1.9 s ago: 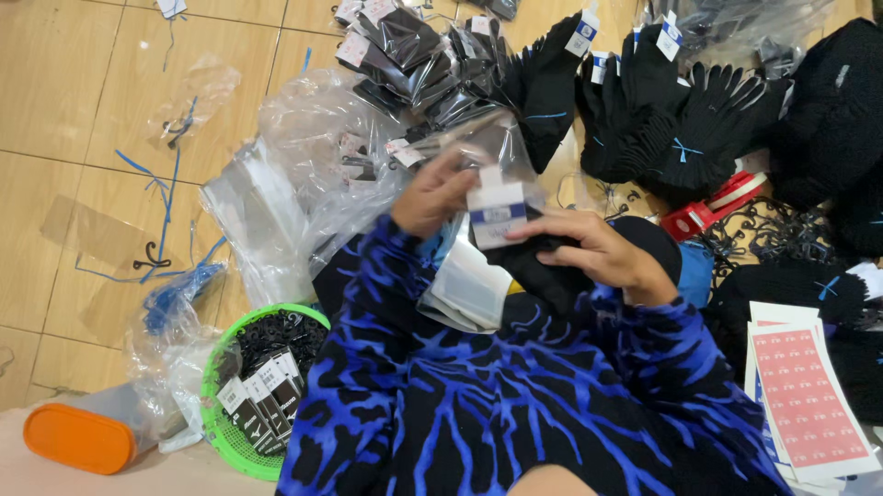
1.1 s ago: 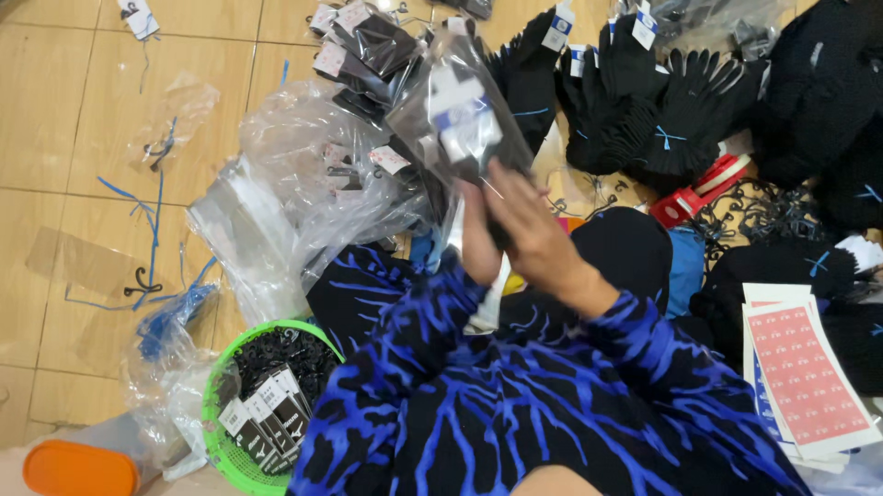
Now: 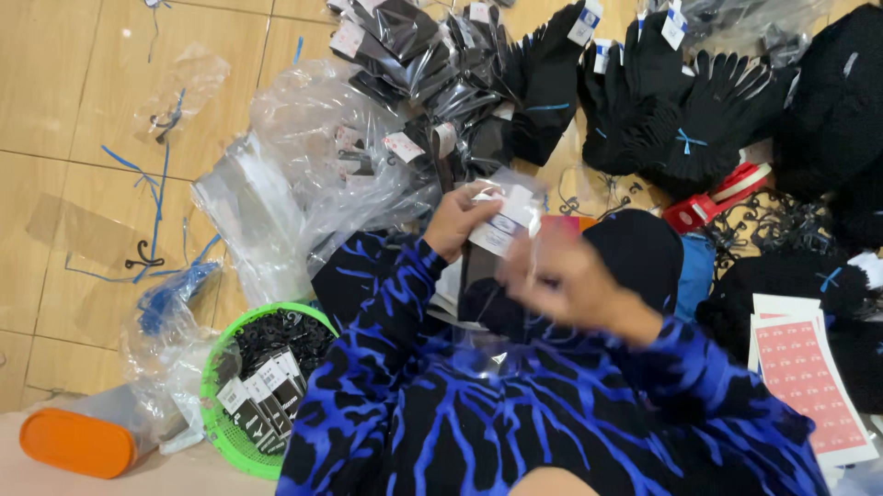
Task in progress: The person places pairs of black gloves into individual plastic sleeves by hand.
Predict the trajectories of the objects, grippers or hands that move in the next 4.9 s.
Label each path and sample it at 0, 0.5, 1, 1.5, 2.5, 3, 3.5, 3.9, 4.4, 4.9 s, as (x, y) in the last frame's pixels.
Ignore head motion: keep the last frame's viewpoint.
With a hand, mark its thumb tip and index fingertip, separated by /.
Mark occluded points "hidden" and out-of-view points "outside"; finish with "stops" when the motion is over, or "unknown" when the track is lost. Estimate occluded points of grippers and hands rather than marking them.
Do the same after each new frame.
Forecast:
pair of black gloves with label: (494, 269) (506, 278) (545, 258) (585, 240) (565, 272) (567, 226) (460, 80) stops
clear plastic sleeve: (494, 276) (506, 284) (545, 265) (585, 240) (567, 266) (567, 226) (460, 80) stops
pair of black gloves with label: (555, 62) (555, 62) (555, 62) (555, 62) (555, 62) (555, 62) (565, 63) (580, 71) (579, 103) (539, 111)
clear plastic sleeve: hidden hidden hidden hidden hidden hidden (498, 248) (498, 248) (492, 244) (497, 221)
left hand: (501, 207)/(498, 192) (517, 207)/(533, 207) (552, 265)/(532, 180) (508, 209)/(514, 216) (537, 226)/(560, 226) (572, 208)/(571, 173) (483, 222)/(464, 196) (468, 231)/(459, 230) (481, 229)/(485, 236) (482, 200)/(487, 196)
right hand: (507, 290)/(506, 281) (534, 238)/(546, 228) (578, 206)/(585, 201) (591, 254)/(592, 229) (691, 212)/(689, 216) (559, 217)/(581, 211) (541, 118)/(545, 108) (582, 98)/(584, 86) (571, 101)/(577, 93) (544, 110)/(568, 101)

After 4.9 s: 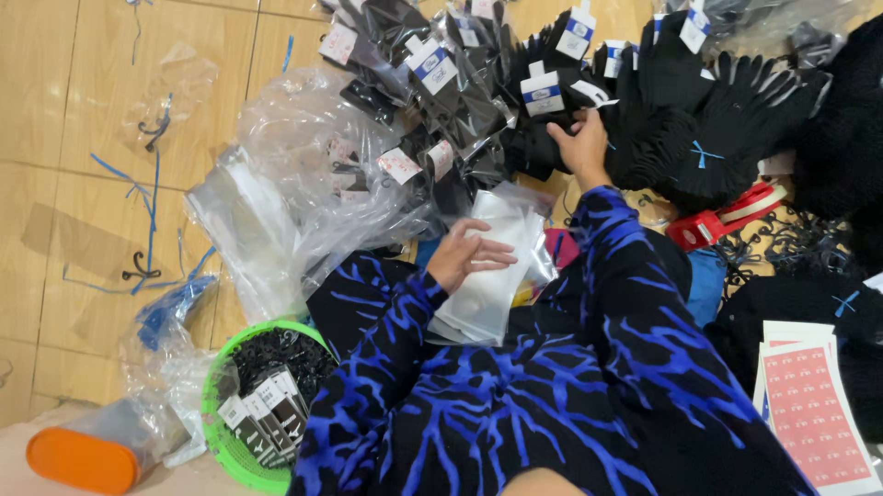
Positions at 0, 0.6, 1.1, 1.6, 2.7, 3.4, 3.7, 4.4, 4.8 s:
pair of black gloves with label: (545, 124) (520, 240) (516, 228) (504, 185) (503, 289) (530, 311) (570, 274) (563, 339) (540, 328)
clear plastic sleeve: (497, 255) (434, 172) (500, 152) (484, 168) (503, 300) (530, 324) (566, 289) (571, 331) (543, 321)
left hand: (480, 235)/(486, 228) (387, 154)/(400, 163) (478, 216)/(527, 198) (506, 231)/(521, 216) (507, 245)/(501, 230) (528, 261)/(529, 261) (574, 324)/(544, 245) (570, 303)/(591, 263) (523, 263)/(535, 269)
right hand: (550, 125)/(576, 114) (530, 265)/(520, 233) (519, 252)/(537, 257) (528, 274)/(492, 239) (513, 351)/(515, 343) (541, 259)/(547, 276) (622, 225)/(628, 232) (608, 288)/(606, 267) (714, 224)/(732, 220)

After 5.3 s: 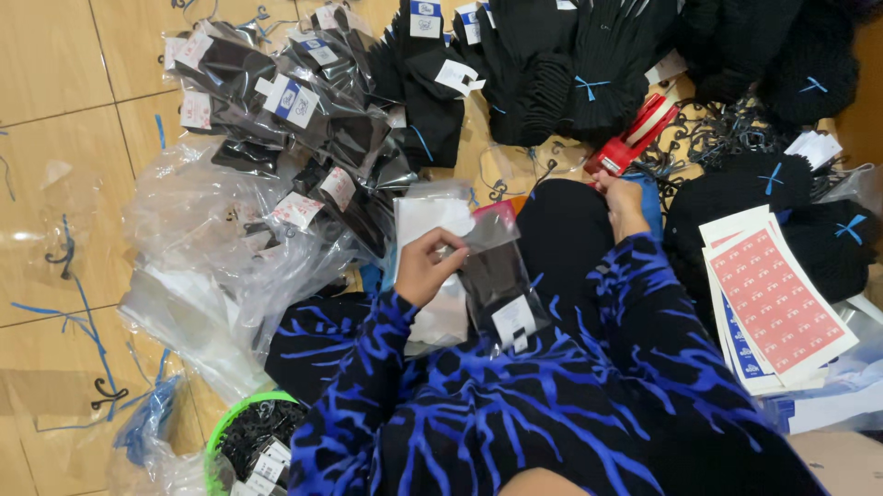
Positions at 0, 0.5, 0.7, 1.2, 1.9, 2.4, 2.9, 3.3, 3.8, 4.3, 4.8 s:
pair of black gloves with label: (497, 287) (501, 235) (416, 201) (243, 123) stops
clear plastic sleeve: (497, 280) (501, 235) (416, 201) (243, 123) stops
pair of black gloves with label: hidden hidden hidden hidden hidden (521, 102) (518, 91) (598, 9) (530, 165) (526, 165) (448, 295)
clear plastic sleeve: hidden hidden hidden hidden hidden (443, 263) (443, 263) (443, 263) (438, 269) (431, 262) (405, 230)
stack of labeled black gloves: (528, 72) (528, 72) (528, 72) (521, 57) (485, 119) (476, 112) stops
black glove bundle tied with blue string: (603, 72) (603, 72) (603, 72) (599, 83) (545, 96) (542, 121) (531, 133) stops
left hand: (465, 252)/(464, 240) (484, 223)/(479, 178) (397, 222)/(388, 191) (525, 77)/(493, 93) (490, 157)/(470, 153) (405, 50)/(397, 35) (414, 215)/(410, 224) (407, 264)/(397, 260) (424, 276)/(418, 277) (408, 233)/(415, 234) (375, 240)/(385, 227)
right hand: (598, 167)/(596, 172) (493, 221)/(513, 206) (548, 123)/(551, 131) (613, 61)/(626, 67) (521, 124)/(528, 130) (505, 130)/(528, 114) (521, 162)/(520, 139) (611, 25)/outside (538, 167)/(549, 158) (533, 173)/(557, 159) (470, 305)/(440, 286)

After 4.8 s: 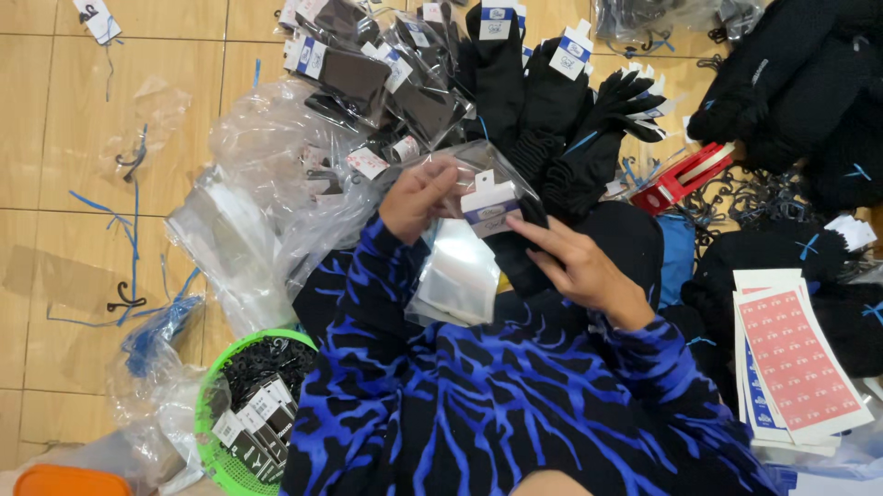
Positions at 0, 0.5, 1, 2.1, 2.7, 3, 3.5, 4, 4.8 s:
pair of black gloves with label: (510, 234) (491, 210) (497, 181) (502, 297) (522, 304) (571, 243) (559, 297) (546, 297) (541, 260)
clear plastic sleeve: (476, 179) (474, 133) (494, 178) (500, 307) (517, 311) (564, 256) (562, 283) (546, 289) (541, 257)
left hand: (455, 173)/(463, 168) (433, 168)/(502, 148) (479, 203)/(512, 195) (499, 227)/(507, 225) (515, 234)/(513, 240) (539, 292)/(532, 288) (536, 237)/(558, 230) (509, 249)/(529, 252) (538, 231)/(531, 185)
right hand: (527, 250)/(508, 221) (507, 250)/(497, 244) (505, 238)/(488, 194) (518, 257)/(519, 224) (527, 240)/(530, 243) (624, 178)/(625, 180) (580, 241)/(575, 231) (656, 184)/(668, 179) (539, 234)/(563, 224)

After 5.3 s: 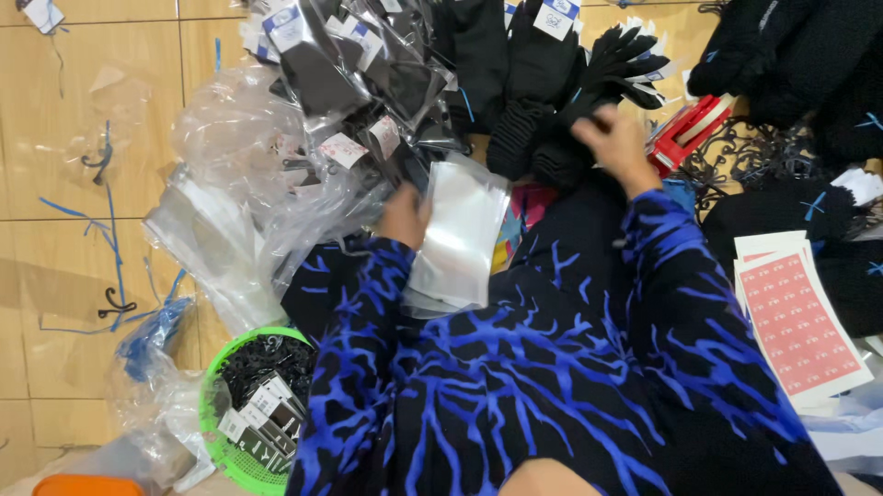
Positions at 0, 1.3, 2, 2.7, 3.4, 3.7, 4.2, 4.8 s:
pair of black gloves with label: (586, 124) (583, 187) (500, 214) (477, 175) (473, 290) (479, 289) (493, 290) (533, 267)
clear plastic sleeve: (462, 234) (478, 181) (475, 125) (468, 176) (469, 307) (471, 309) (486, 312) (531, 265)
left hand: (428, 199)/(417, 204) (450, 174)/(454, 179) (456, 173)/(512, 135) (500, 197)/(519, 187) (484, 216)/(477, 213) (485, 214)/(489, 217) (499, 240)/(495, 208) (488, 231)/(489, 213)
right hand: (575, 125)/(583, 124) (594, 205)/(614, 183) (506, 224)/(523, 186) (504, 240)/(472, 201) (478, 299)/(469, 278) (492, 256)/(490, 213) (515, 224)/(519, 220) (557, 249)/(550, 228)

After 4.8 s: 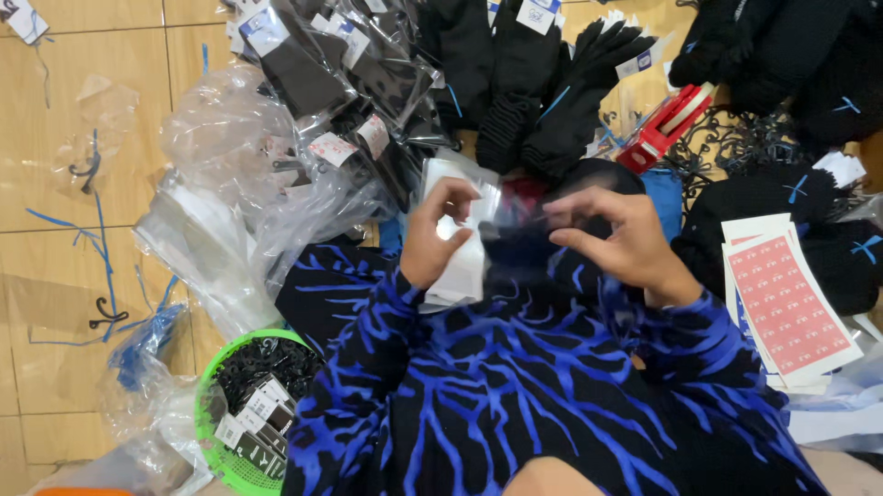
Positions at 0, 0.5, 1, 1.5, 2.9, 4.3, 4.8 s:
pair of black gloves with label: (524, 248) (521, 278) (526, 269) (508, 232) (278, 39) stops
clear plastic sleeve: (521, 241) (519, 268) (524, 259) (506, 221) (278, 41) stops
pair of black gloves with label: hidden hidden hidden hidden (606, 183) (458, 138) (523, 183)
clear plastic sleeve: hidden (469, 189) (469, 189) (469, 189) (486, 217) (433, 105) (523, 171)
left hand: (479, 217)/(480, 200) (471, 220)/(489, 220) (483, 210)/(490, 204) (489, 200)/(479, 146) (477, 208)/(487, 214) (459, 171)/(486, 147) (457, 173)/(498, 177)
right hand: (547, 230)/(540, 210) (641, 136)/(654, 132) (625, 167)/(638, 167) (520, 197)/(544, 185) (608, 187)/(635, 171) (492, 225)/(458, 199) (564, 281)/(529, 280)

